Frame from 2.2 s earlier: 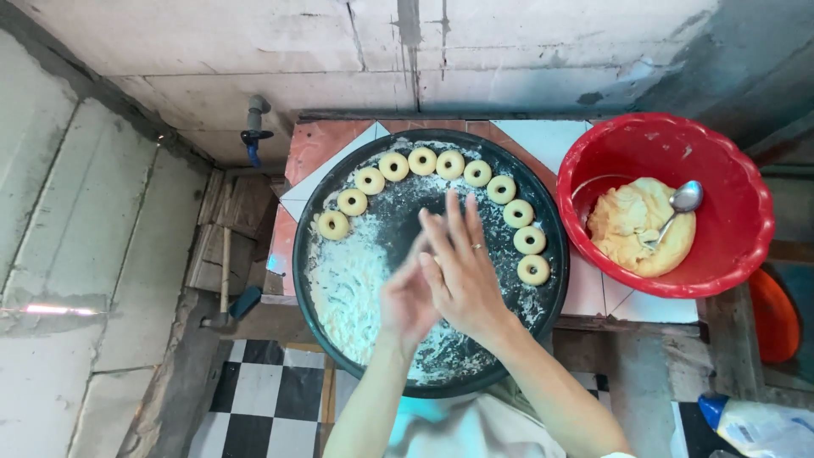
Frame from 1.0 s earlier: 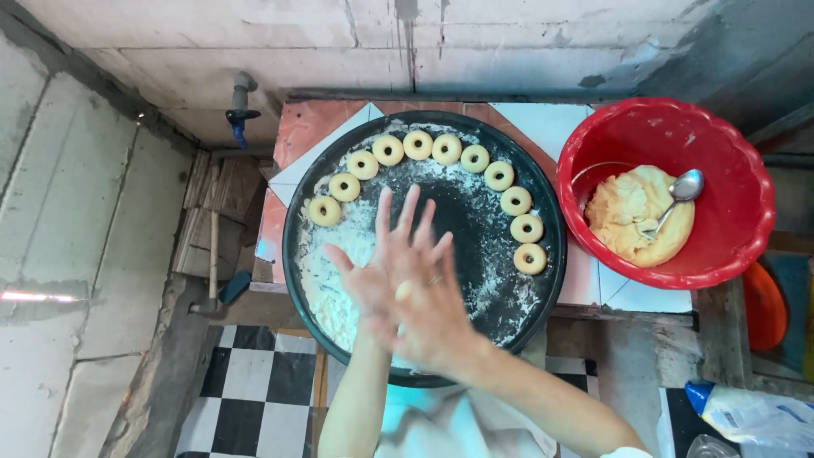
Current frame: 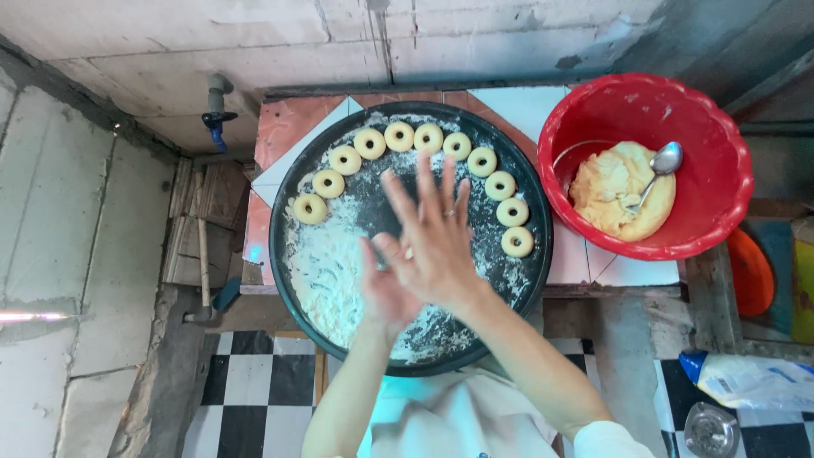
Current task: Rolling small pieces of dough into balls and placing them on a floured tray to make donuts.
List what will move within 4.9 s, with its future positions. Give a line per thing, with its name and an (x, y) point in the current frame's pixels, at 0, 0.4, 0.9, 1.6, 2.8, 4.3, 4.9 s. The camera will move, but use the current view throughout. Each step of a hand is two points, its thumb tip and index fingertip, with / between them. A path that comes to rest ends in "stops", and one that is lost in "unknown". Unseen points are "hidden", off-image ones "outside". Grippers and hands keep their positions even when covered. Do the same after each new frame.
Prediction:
small pale yellow dough piece: (400, 267) (403, 262) (385, 277) (395, 252) (404, 276) (407, 279) hidden
left hand: (350, 234)/(423, 200) (338, 234)/(409, 191) (346, 223)/(377, 186) (337, 229)/(372, 180) (360, 238)/(404, 207) (421, 303)/(395, 197) (520, 349)/(524, 258)
right hand: (374, 233)/(383, 170) (390, 227)/(399, 170) (372, 291)/(366, 270) (386, 263)/(385, 211) (464, 223)/(446, 166) (459, 235)/(409, 212) (442, 224)/(399, 222)

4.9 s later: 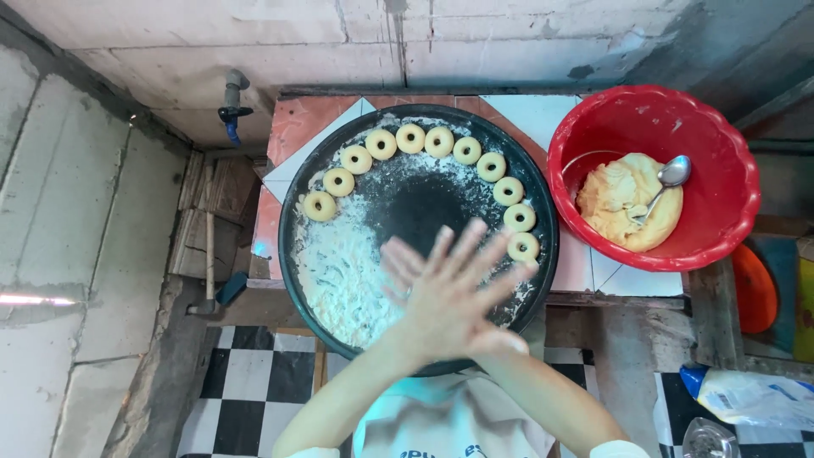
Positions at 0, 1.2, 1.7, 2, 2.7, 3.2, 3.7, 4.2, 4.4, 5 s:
small pale yellow dough piece: hidden hidden (473, 247) (461, 249) (437, 247) (437, 255) (428, 255) (426, 261) (425, 263) (424, 274)
left hand: (528, 352)/(536, 263) (475, 275)/(460, 212) (496, 293)/(489, 233) (472, 278)/(464, 223) (423, 232)/(432, 190) (425, 264)/(443, 231) (396, 234)/(421, 202) (401, 239)/(434, 206) (384, 244)/(413, 208) (398, 241)/(429, 203)
right hand: (456, 225)/(414, 221) (457, 264)/(444, 260) (520, 191)/(472, 164) (490, 210)/(446, 186) (459, 241)/(437, 211) (421, 237)/(430, 188) (417, 255)/(428, 201) (369, 295)/(374, 235) (401, 254)/(407, 199) (383, 294)/(379, 241)

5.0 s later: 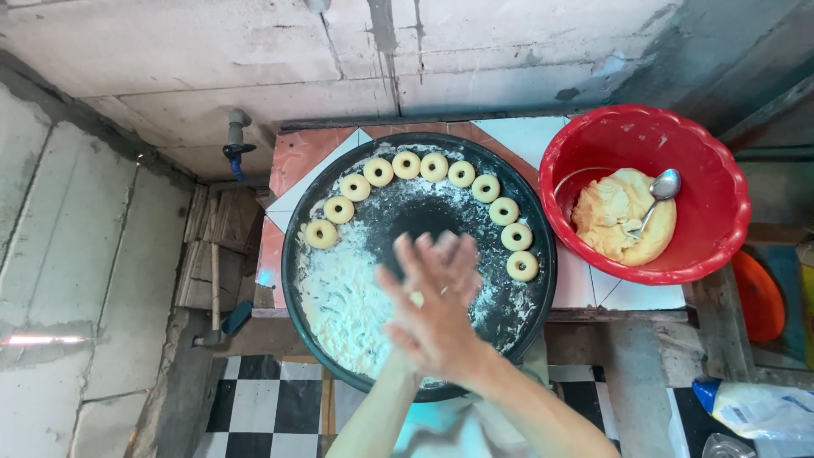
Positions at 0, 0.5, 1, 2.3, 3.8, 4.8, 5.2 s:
small pale yellow dough piece: (418, 299) (442, 305) (409, 324) (406, 304) (422, 312) (411, 280) (415, 309)
left hand: (391, 268)/(420, 230) (433, 314)/(443, 270) (354, 299)/(385, 250) (352, 256)/(403, 213) (382, 267)/(425, 236) (366, 255)/(407, 227) (364, 264)/(416, 227)
right hand: (379, 321)/(372, 270) (413, 288)/(414, 232) (400, 332)/(391, 276) (359, 336)/(351, 272) (397, 259)/(402, 211) (413, 289)/(407, 269) (401, 256)/(404, 214)

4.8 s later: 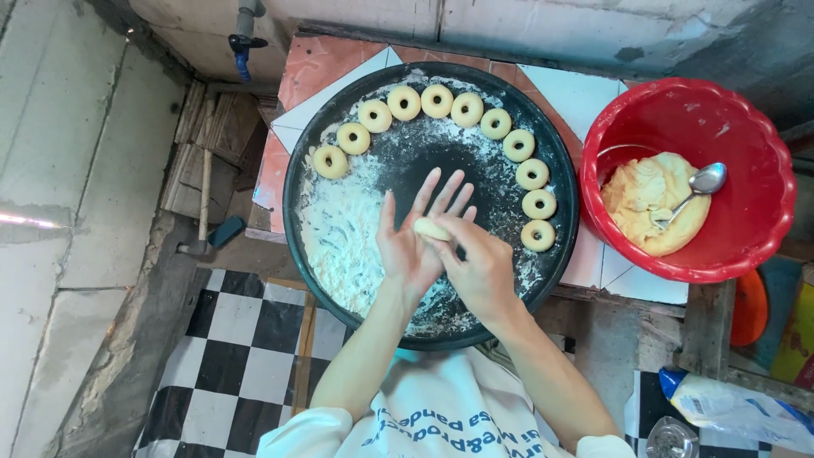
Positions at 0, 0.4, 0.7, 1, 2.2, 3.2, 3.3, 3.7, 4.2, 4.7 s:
small pale yellow dough piece: (431, 229) (429, 261) (424, 265) (415, 254) (444, 243) (440, 245) (438, 247) (442, 257) stops
left hand: (387, 192)/(437, 171) (384, 202)/(448, 173) (377, 208)/(437, 185) (356, 199)/(426, 168) (476, 250)/(463, 221) (478, 252)/(457, 222) (476, 251)/(456, 223) (477, 275)/(467, 222) (481, 270)/(464, 227) (476, 264)/(456, 232)
right hand: (431, 239)/(431, 217) (430, 202)/(446, 155) (409, 204)/(427, 159) (430, 249)/(423, 215) (430, 243)/(444, 214) (434, 254)/(444, 215) (431, 253)/(442, 218) (428, 257)/(432, 213) (430, 262)/(437, 225) (446, 242)/(445, 222)

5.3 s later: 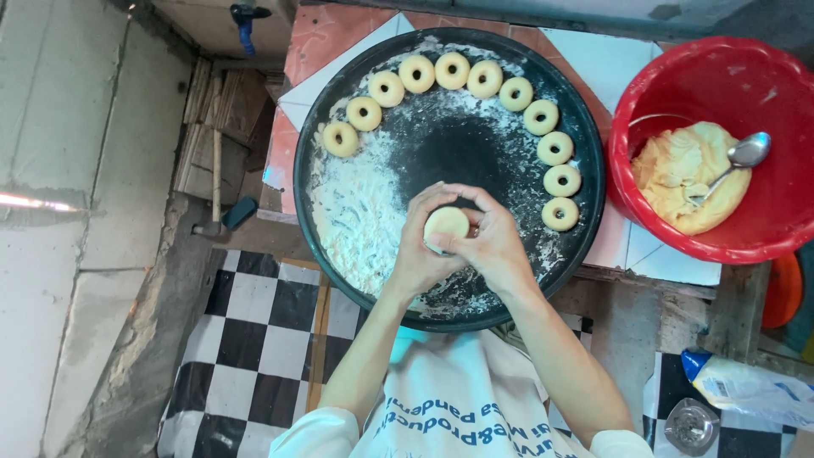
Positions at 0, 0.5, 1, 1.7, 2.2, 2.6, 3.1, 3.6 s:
small pale yellow dough piece: (446, 228) (346, 251) (293, 261) (400, 236) (409, 238) (349, 238) (355, 240) (404, 244)
left hand: (483, 248)/(453, 199) (285, 236)/(325, 203) (234, 258)/(256, 221) (360, 211)/(393, 186) (371, 210)/(406, 186) (299, 219)/(327, 190) (306, 221)/(333, 193) (367, 217)/(401, 193)
right hand: (429, 240)/(446, 184) (412, 215)/(400, 209) (363, 249)/(373, 247) (401, 239)/(402, 236) (421, 235)/(412, 231) (433, 255)/(428, 252) (418, 255)/(418, 254) (406, 244)/(406, 242)

